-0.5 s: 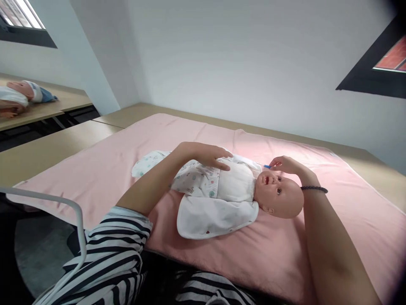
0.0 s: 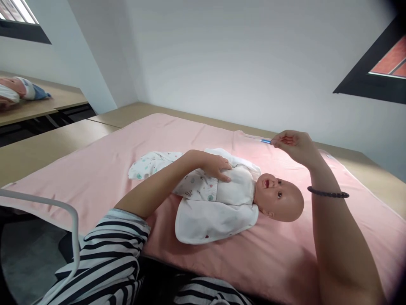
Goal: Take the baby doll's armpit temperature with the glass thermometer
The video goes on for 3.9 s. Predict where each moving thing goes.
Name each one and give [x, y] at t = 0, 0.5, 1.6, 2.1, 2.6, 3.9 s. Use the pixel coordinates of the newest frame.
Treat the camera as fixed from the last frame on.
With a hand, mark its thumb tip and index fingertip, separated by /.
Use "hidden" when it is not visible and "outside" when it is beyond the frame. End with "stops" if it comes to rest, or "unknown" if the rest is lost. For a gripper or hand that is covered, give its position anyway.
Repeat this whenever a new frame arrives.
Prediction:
glass thermometer with blue end: [259, 140] [243, 164] [241, 160] hidden hidden hidden
left hand: [231, 182]/[231, 175] [232, 183]/[233, 174] [216, 148]/[212, 149] [211, 152]/[215, 138] [217, 146]/[216, 148] [238, 259]/[250, 225]
right hand: [273, 143]/[272, 143] [257, 161]/[258, 164] [246, 159]/[245, 160] [242, 165]/[242, 164] [237, 158]/[240, 166] [241, 223]/[232, 229]

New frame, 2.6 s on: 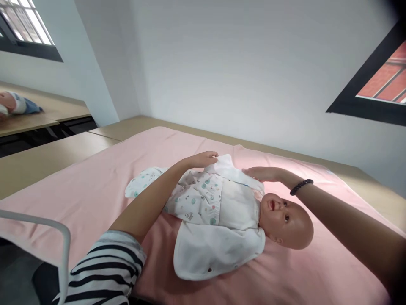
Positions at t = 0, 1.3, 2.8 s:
left hand: [220, 162]/[219, 164] [247, 299]/[258, 253] [221, 175]/[212, 176]
right hand: [241, 175]/[243, 182] [248, 250]/[238, 256] [268, 184]/[272, 189]

